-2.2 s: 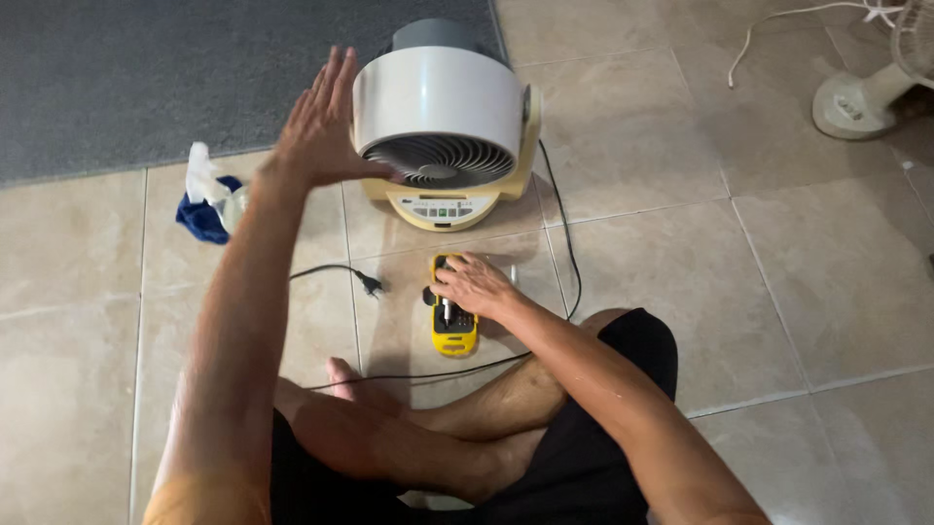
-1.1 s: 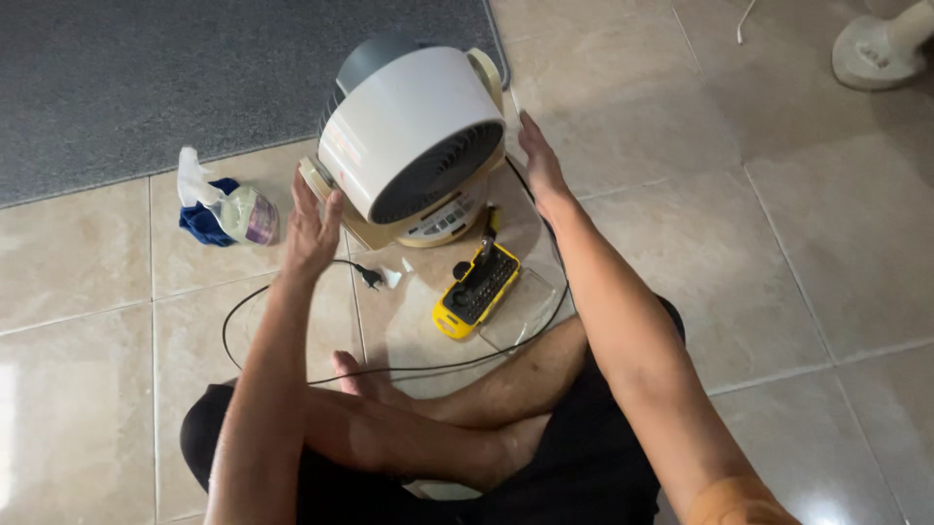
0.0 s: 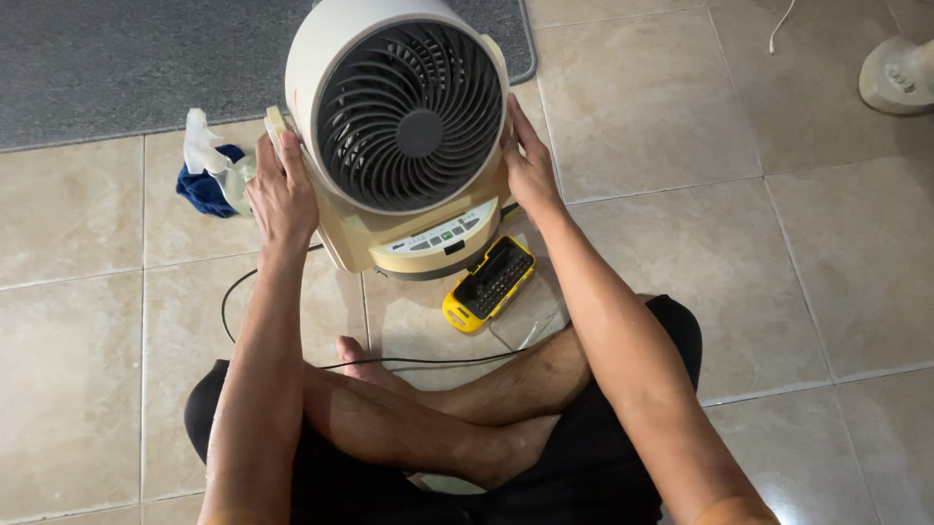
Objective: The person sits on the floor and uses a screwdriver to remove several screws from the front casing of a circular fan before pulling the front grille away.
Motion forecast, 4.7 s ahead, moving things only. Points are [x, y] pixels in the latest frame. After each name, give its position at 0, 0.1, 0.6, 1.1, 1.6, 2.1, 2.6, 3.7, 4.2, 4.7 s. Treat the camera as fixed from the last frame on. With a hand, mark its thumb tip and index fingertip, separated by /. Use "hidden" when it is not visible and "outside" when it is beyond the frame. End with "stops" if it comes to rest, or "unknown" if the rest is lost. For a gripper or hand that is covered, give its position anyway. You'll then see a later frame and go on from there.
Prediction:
white circular fan: [404, 134] [401, 134] [396, 127] [363, 122] [366, 201] stops
yellow and black screwdriver: [509, 210] [509, 210] [509, 210] [486, 244] [529, 249] [522, 244] [472, 312] [440, 316] [450, 315] [456, 327]
yellow screwdriver bit case: [489, 284] [489, 284] [489, 284] [489, 284] [489, 284] [479, 304] [486, 319] stops
left hand: [286, 133]/[288, 135] [284, 131]/[286, 135] [290, 154]/[271, 132] [277, 160]/[261, 130] [327, 220]/[307, 217] [456, 306]/[449, 290] [483, 312]/[475, 291] [450, 302]/[454, 303] [460, 302]/[456, 303] [471, 316]/[466, 306]
right hand: [505, 128]/[511, 93] [504, 126]/[510, 90] [488, 152]/[505, 96] [490, 249]/[491, 238] [535, 260]/[529, 235] [518, 247]/[531, 225] [491, 279]/[490, 283] [593, 145]/[586, 152] [514, 268]/[516, 264] [476, 301]/[481, 299]

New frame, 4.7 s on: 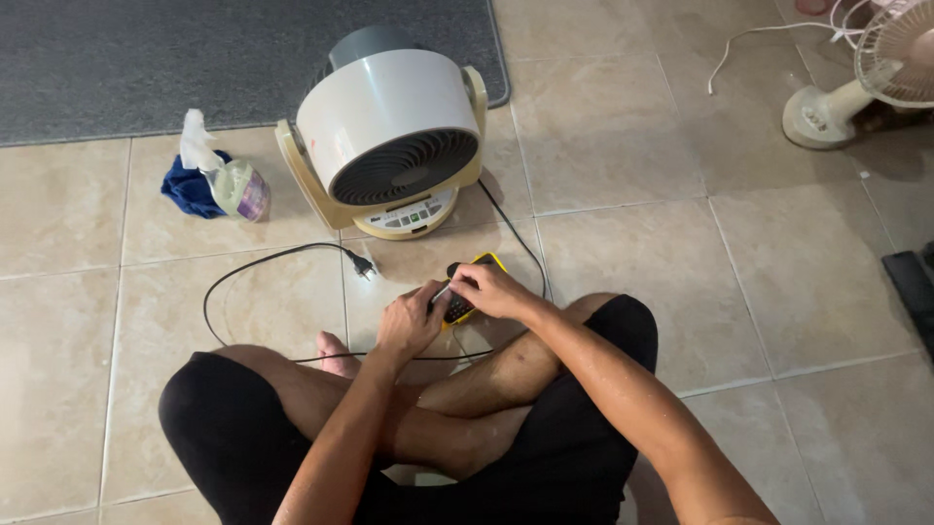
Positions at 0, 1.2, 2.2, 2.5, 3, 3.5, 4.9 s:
yellow and black screwdriver: [436, 296] [434, 294] [405, 294] [400, 296] [401, 297] stops
left hand: [447, 295]/[443, 288] [444, 291]/[436, 286] [412, 292]/[409, 289] [407, 292]/[404, 288] [407, 293]/[403, 289] [409, 293]/[405, 288] [436, 339]/[407, 291]
right hand: [451, 285]/[455, 286] [447, 278]/[451, 294] [506, 257]/[504, 252] [515, 243]/[520, 242] [497, 267]/[500, 265] [493, 277]/[494, 273] [488, 301]/[485, 298]

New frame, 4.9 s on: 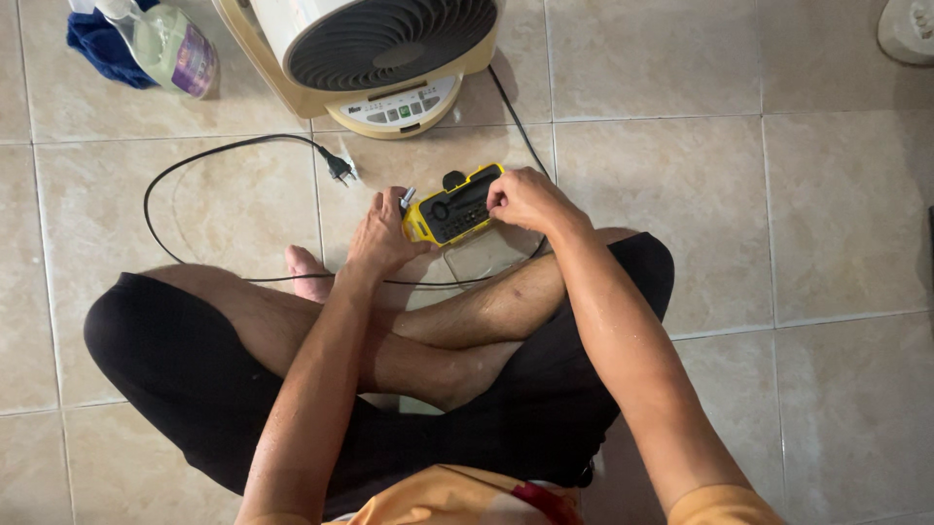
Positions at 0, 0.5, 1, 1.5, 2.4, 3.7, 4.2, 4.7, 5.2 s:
yellow and black screwdriver: [404, 200] [402, 200] [419, 192] [447, 197] [453, 185] [440, 205] [439, 207] [442, 216] [443, 220]
yellow screwdriver bit case: [457, 207] [457, 205] [464, 201] [492, 197] stops
left hand: [434, 250]/[404, 191] [432, 244]/[400, 190] [449, 225]/[421, 182] [455, 203]/[458, 182] [461, 192]/[458, 176] [448, 201]/[447, 192] [450, 206]/[447, 194] [455, 216]/[453, 205] [454, 221]/[450, 213]
right hand: [497, 211]/[494, 207] [486, 211]/[493, 210] [487, 201]/[491, 197] [483, 179]/[479, 177] [488, 159]/[483, 160] [469, 198]/[472, 191] [472, 204]/[481, 198] [472, 212]/[482, 206] [465, 214]/[465, 204]

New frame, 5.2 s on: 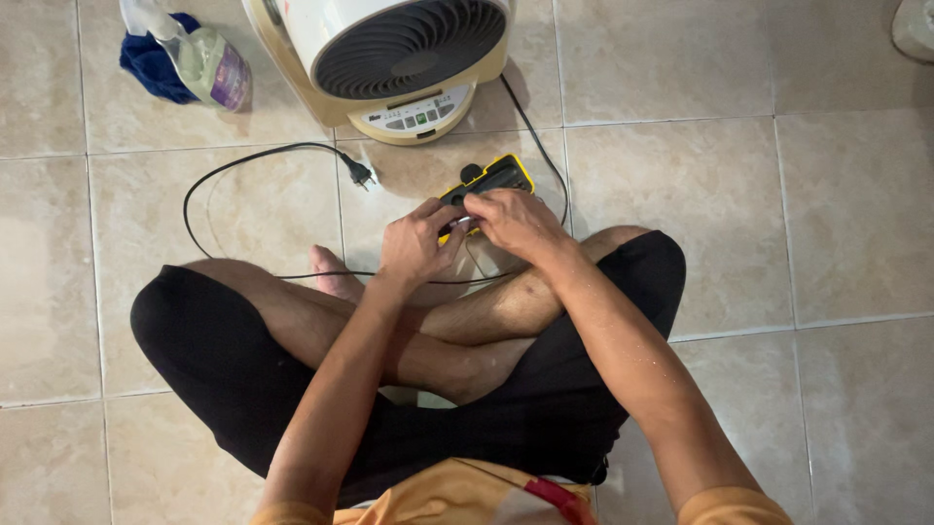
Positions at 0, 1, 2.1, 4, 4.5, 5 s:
white circular fan: [394, 52] [394, 52] [420, 10] outside outside outside
yellow and black screwdriver: [454, 225] [452, 198] [440, 175] [472, 71] [474, 111] [460, 128]
left hand: [464, 225]/[460, 218] [453, 203]/[460, 197] [284, 26]/outside outside outside [399, 77]/outside
right hand: [476, 219]/[475, 209] [464, 214]/[462, 189] [441, 198]/[430, 167] [462, 74]/[479, 59] [471, 111]/[471, 107] [460, 128]/[458, 132]

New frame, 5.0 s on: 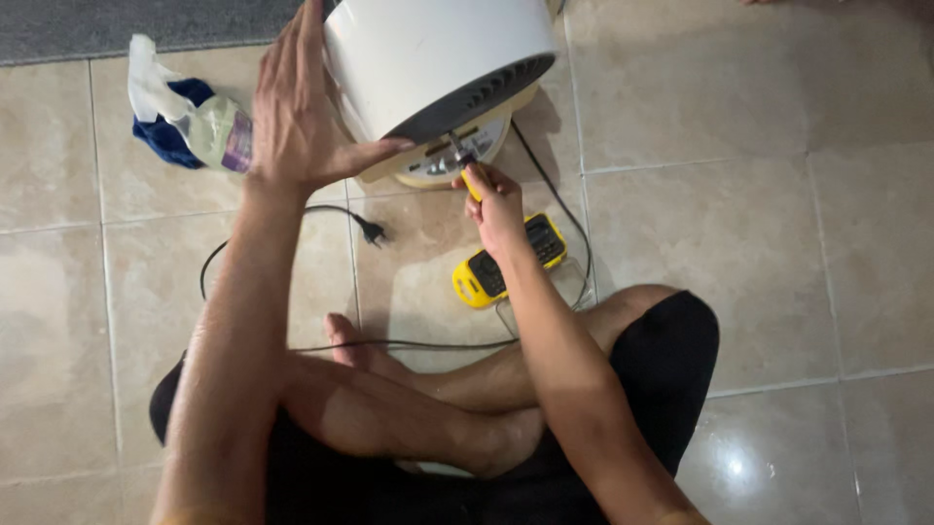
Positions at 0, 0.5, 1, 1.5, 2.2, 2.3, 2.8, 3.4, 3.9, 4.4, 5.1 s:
white circular fan: [438, 70] [437, 74] [437, 74] [439, 73] [441, 71] [442, 70] [444, 67] [443, 61] [443, 47] [445, 40] [444, 36]
yellow and black screwdriver: [468, 172] [469, 170] [473, 176] [471, 178] [490, 176] [487, 177] [485, 180] [468, 154] [455, 166] stops
left hand: [412, 146]/[307, 5] [403, 148]/[317, 5] [402, 133]/outside [399, 140]/[314, 1] [398, 125]/outside [400, 127]/outside [400, 122]/outside [384, 97]/[317, 20] [378, 111]/outside [377, 103]/outside [378, 101]/outside
right hand: [469, 173]/[466, 176] [458, 173]/[471, 166] [480, 167]/[474, 178] [465, 164]/[466, 171] [490, 162]/[475, 169] [480, 165]/[472, 165] [486, 160]/[470, 177] [469, 156]/[469, 159] [447, 158]/[457, 158] [455, 156]/[457, 167] [444, 156]/[456, 163]

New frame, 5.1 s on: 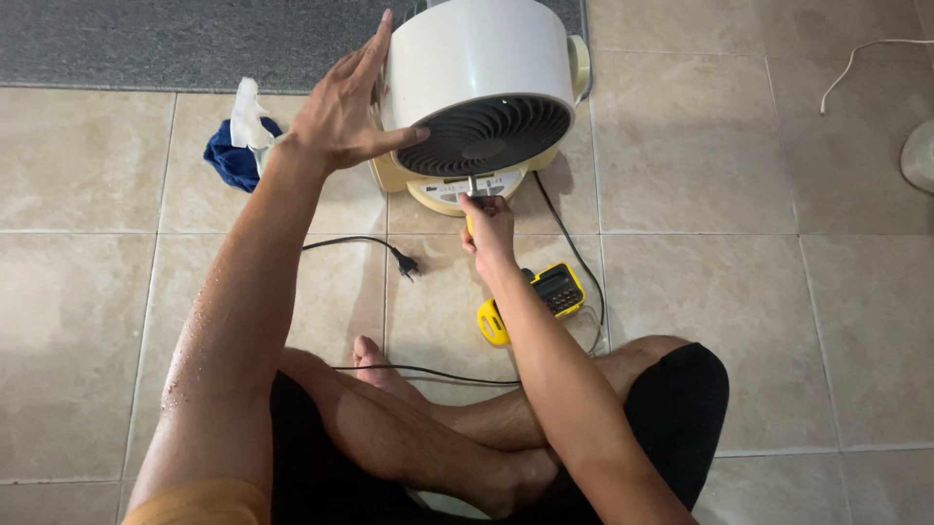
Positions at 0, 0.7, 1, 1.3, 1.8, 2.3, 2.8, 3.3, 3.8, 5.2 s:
white circular fan: [476, 98] [475, 93] [473, 97] [474, 100] [473, 101] [473, 116] [488, 161] [490, 158] [489, 163] [486, 155]
yellow and black screwdriver: [471, 209] [474, 218] [478, 220] [476, 219] [480, 223] [482, 244] [489, 287] [489, 287] [493, 288] [470, 322]
left hand: [422, 137]/[381, 16] [425, 132]/[376, 13] [422, 132]/[374, 16] [421, 133]/[373, 15] [418, 136]/[374, 22] [416, 155]/[380, 36] [433, 206]/[404, 93] [433, 204]/[399, 95] [434, 205]/[402, 99] [432, 194]/[399, 90]
right hand: [465, 196]/[474, 204] [478, 197]/[465, 208] [474, 196]/[469, 207] [470, 201]/[474, 205] [474, 194]/[475, 201] [481, 217]/[469, 220] [496, 260]/[477, 263] [482, 257]/[480, 262] [483, 249]/[482, 260] [455, 297]/[461, 301]

